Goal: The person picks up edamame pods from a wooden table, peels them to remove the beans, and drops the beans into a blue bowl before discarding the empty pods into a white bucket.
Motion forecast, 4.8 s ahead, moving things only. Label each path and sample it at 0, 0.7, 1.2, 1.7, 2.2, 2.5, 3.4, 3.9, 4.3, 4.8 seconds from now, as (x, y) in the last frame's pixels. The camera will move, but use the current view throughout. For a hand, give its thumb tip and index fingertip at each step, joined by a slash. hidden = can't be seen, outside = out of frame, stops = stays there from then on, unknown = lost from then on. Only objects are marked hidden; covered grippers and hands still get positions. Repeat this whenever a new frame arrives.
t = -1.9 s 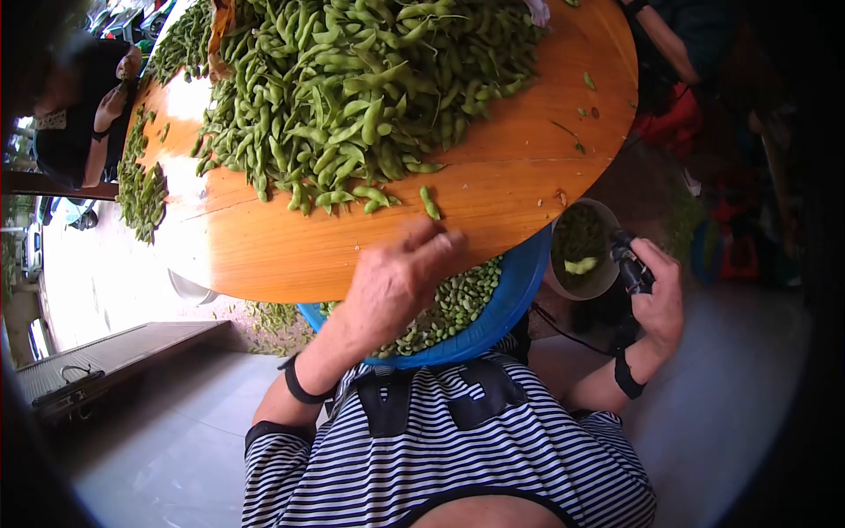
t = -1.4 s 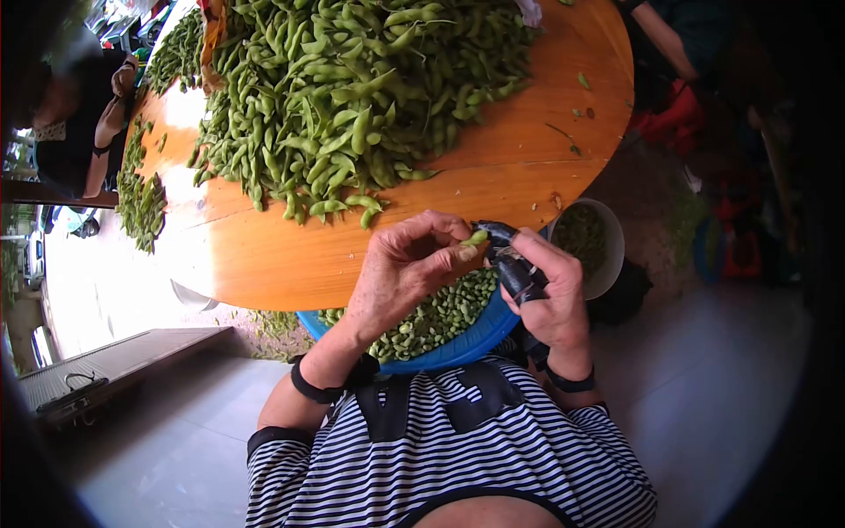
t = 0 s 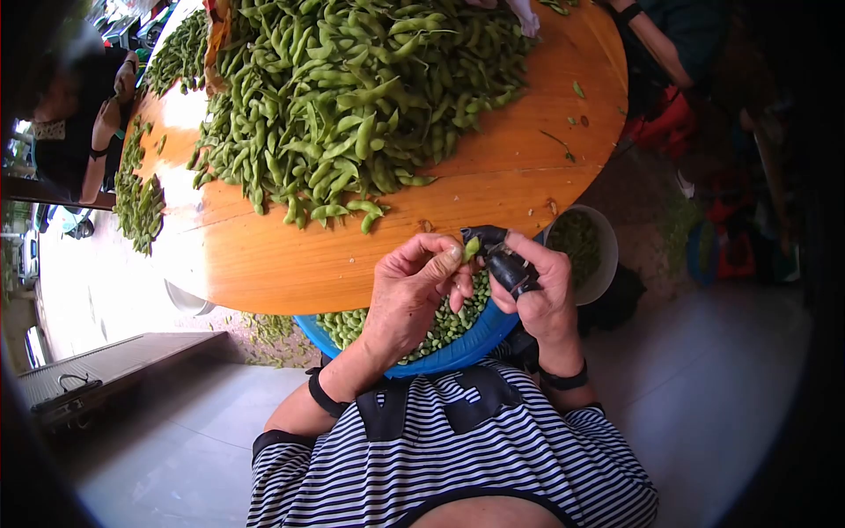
green edamame pod: (471, 248) (469, 259) (466, 267) (456, 267) hidden hidden hidden hidden hidden hidden
green edamame pod: (370, 220) (370, 220) (370, 220) (370, 220) (411, 234) (434, 241) (467, 270) (463, 255) (464, 270) (461, 276)
left hand: (451, 246)/(459, 247) (445, 254)/(436, 244) (451, 282)/(445, 250) (433, 280)/(444, 239) (359, 239)/(364, 216) (422, 258)/(421, 245) (459, 278)/(465, 281) (455, 269)/(447, 272) (452, 271)/(443, 277) (458, 277)/(448, 271)
right hand: (508, 270)/(483, 241) (494, 279)/(468, 257) (484, 297)/(466, 275) (478, 292)/(467, 263) (608, 270)/(600, 233) (525, 278)/(507, 255) (495, 288)/(480, 263) (480, 301)/(464, 264) (489, 292)/(465, 263) (489, 304)/(470, 275)

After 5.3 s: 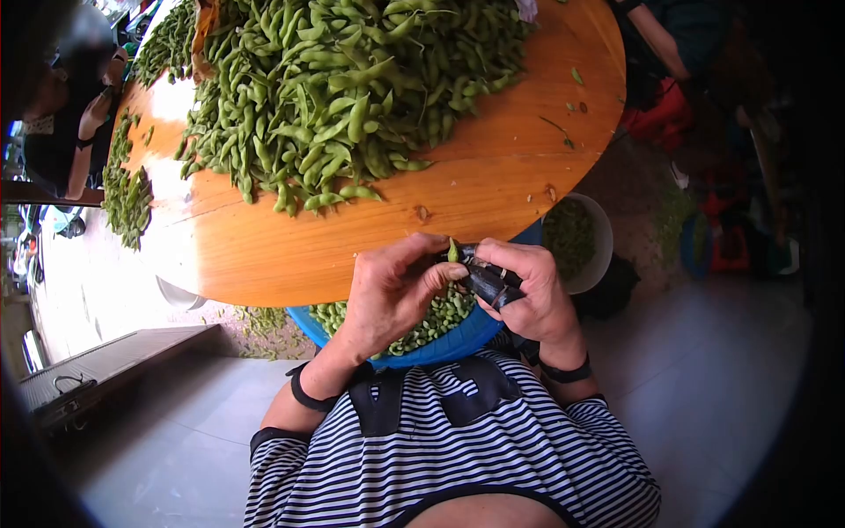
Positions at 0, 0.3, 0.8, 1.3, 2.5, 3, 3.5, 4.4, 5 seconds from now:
green edamame pod: (453, 252) (449, 251) (455, 278) (450, 281) (463, 263) (594, 255) hidden hidden hidden
green edamame pod: (359, 191) (359, 191) (359, 191) (359, 191) (359, 191) (359, 191) (435, 222) (455, 253) (443, 245)
left hand: (458, 275)/(449, 253) (440, 261)/(450, 246) (456, 279)/(451, 276) (448, 290)/(441, 286) (451, 267)/(465, 261) (392, 259)/(410, 239) (422, 232)/(423, 218) (460, 267)/(446, 263) (434, 254)/(440, 249)
right hand: (488, 301)/(469, 273) (485, 292)/(467, 258) (467, 274)/(465, 242) (474, 283)/(452, 258) (497, 259)/(478, 227) (628, 253)/(628, 227) (513, 261)/(494, 224) (490, 272)/(475, 246) (472, 273)/(468, 236)

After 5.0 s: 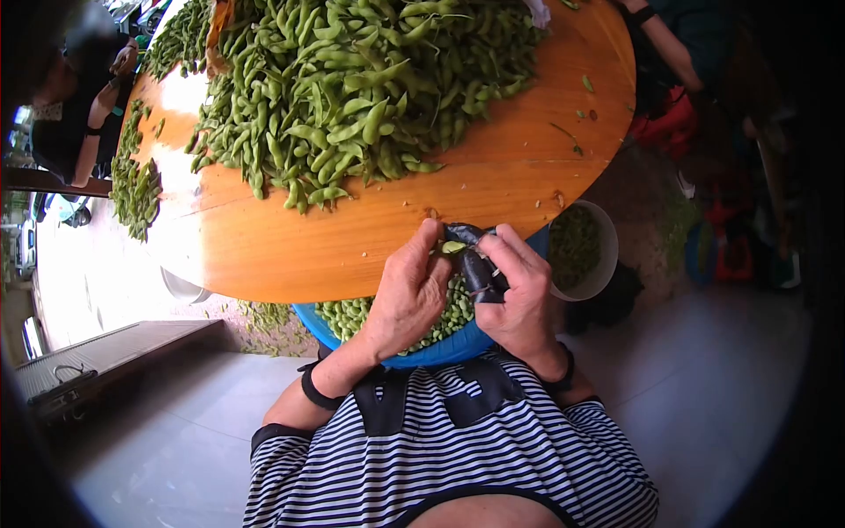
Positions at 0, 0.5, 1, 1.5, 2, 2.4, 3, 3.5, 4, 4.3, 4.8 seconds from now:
green edamame pod: (453, 247) (602, 229) hidden hidden hidden hidden hidden hidden hidden hidden hidden
green edamame pod: (326, 194) (326, 194) (381, 212) (467, 238) (466, 254) (450, 257) (515, 259) hidden hidden hidden hidden
green edamame pod: hidden hidden hidden (291, 189) (291, 189) (291, 189) (291, 189) (266, 205) (465, 251) (468, 249) (465, 259)
left hand: (443, 255)/(449, 250) (333, 237)/(346, 217) (366, 217)/(359, 209) (455, 248)/(447, 249) (470, 271)/(459, 264) (444, 259)/(445, 279) (456, 332)/(476, 293) (282, 203)/(279, 185) (458, 263)/(452, 264) (463, 261)/(456, 264) (459, 263)/(448, 243)
right hand: (480, 275)/(478, 238) (624, 267)/(620, 231) (515, 268)/(495, 237) (502, 271)/(477, 243) (499, 274)/(476, 258) (485, 286)/(473, 255) (542, 286)/(542, 254) (573, 260)/(564, 224) (489, 292)/(475, 259) (487, 283)/(476, 257) (492, 289)/(477, 257)

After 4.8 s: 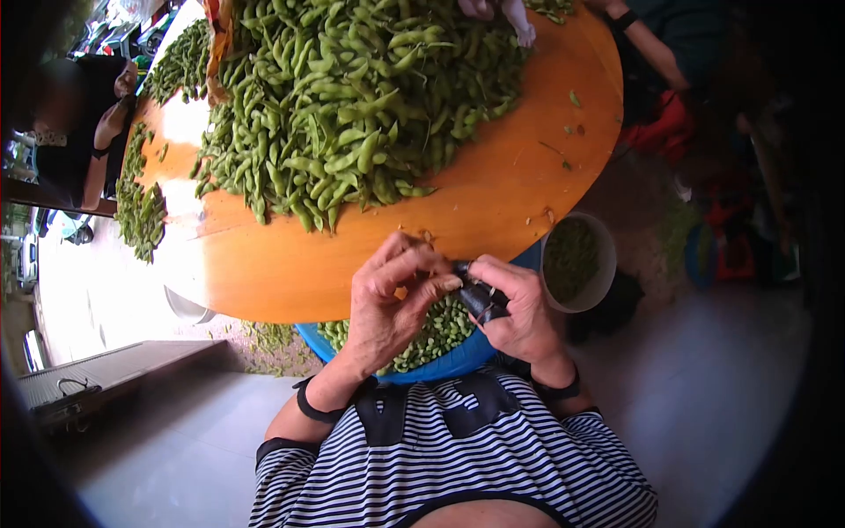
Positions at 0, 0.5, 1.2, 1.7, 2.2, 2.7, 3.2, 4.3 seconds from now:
green edamame pod: (457, 278) (455, 288) (441, 266) (442, 266) (455, 284) (466, 273) (457, 279) (591, 261)
left hand: (451, 282)/(440, 263) (466, 297)/(459, 277) (430, 271)/(447, 249) (437, 268)/(456, 253) (450, 288)/(463, 281) (447, 283)/(451, 289) (456, 292)/(455, 295) (453, 356)/(465, 348)
right hand: (484, 305)/(468, 275) (489, 314)/(470, 288) (462, 305)/(460, 267) (469, 301)/(468, 260) (480, 291)/(470, 262) (479, 288)/(471, 255) (468, 293)/(466, 265) (618, 281)/(619, 251)

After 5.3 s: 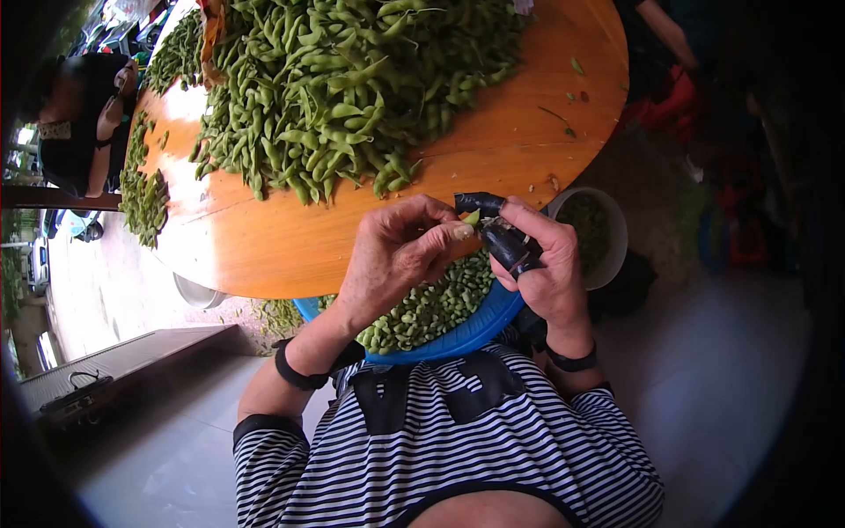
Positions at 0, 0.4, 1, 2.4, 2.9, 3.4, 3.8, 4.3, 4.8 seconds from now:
green edamame pod: (470, 220) (471, 233) (455, 244) (489, 254) (509, 246) hidden hidden hidden hidden
green edamame pod: hidden hidden hidden hidden hidden hidden (461, 223) (461, 235) (465, 249)
left hand: (463, 229)/(458, 234) (456, 229)/(453, 245) (448, 242)/(455, 271) (488, 272)/(481, 218) (469, 304)/(483, 254) (381, 177)/(409, 157) (446, 240)/(444, 230) (444, 244)/(434, 227) (455, 264)/(446, 222)
right hand: (500, 255)/(487, 216) (509, 248)/(483, 237) (486, 269)/(473, 242) (500, 274)/(498, 237) (539, 260)/(535, 230) (584, 242)/(580, 200) (497, 266)/(465, 232) (489, 264)/(464, 242) (492, 276)/(475, 249)

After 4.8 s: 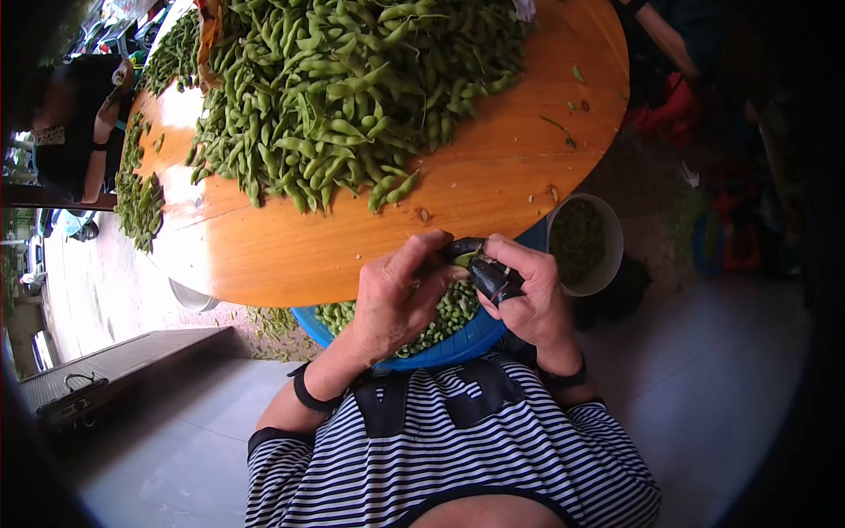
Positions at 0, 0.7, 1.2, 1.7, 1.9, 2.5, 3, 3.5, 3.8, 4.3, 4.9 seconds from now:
green edamame pod: (403, 187) (403, 187) (403, 187) (388, 187) (383, 187) (464, 245) (461, 255) (447, 252) (445, 252) (557, 264) hidden
green edamame pod: (380, 191) (380, 191) (380, 191) (380, 191) (380, 191) (380, 191) (380, 191) (380, 191) (380, 191) (380, 191) (419, 218)
left hand: (453, 276)/(445, 233) (434, 250)/(457, 253) (441, 279)/(459, 229) (391, 207)/(402, 185) (405, 206)/(412, 186) (450, 249)/(446, 246) (461, 266)/(450, 270) (451, 260)/(454, 267) (436, 260)/(452, 258) (450, 310)/(468, 294) (412, 235)/(406, 226)
right hand: (490, 287)/(474, 260) (491, 289)/(476, 264) (487, 293)/(479, 266) (605, 254)/(604, 221) (561, 251)/(553, 217) (495, 271)/(478, 245) (496, 281)/(479, 254) (477, 287)/(471, 250) (482, 278)/(474, 247) (582, 292)/(581, 261) (503, 268)/(479, 229)

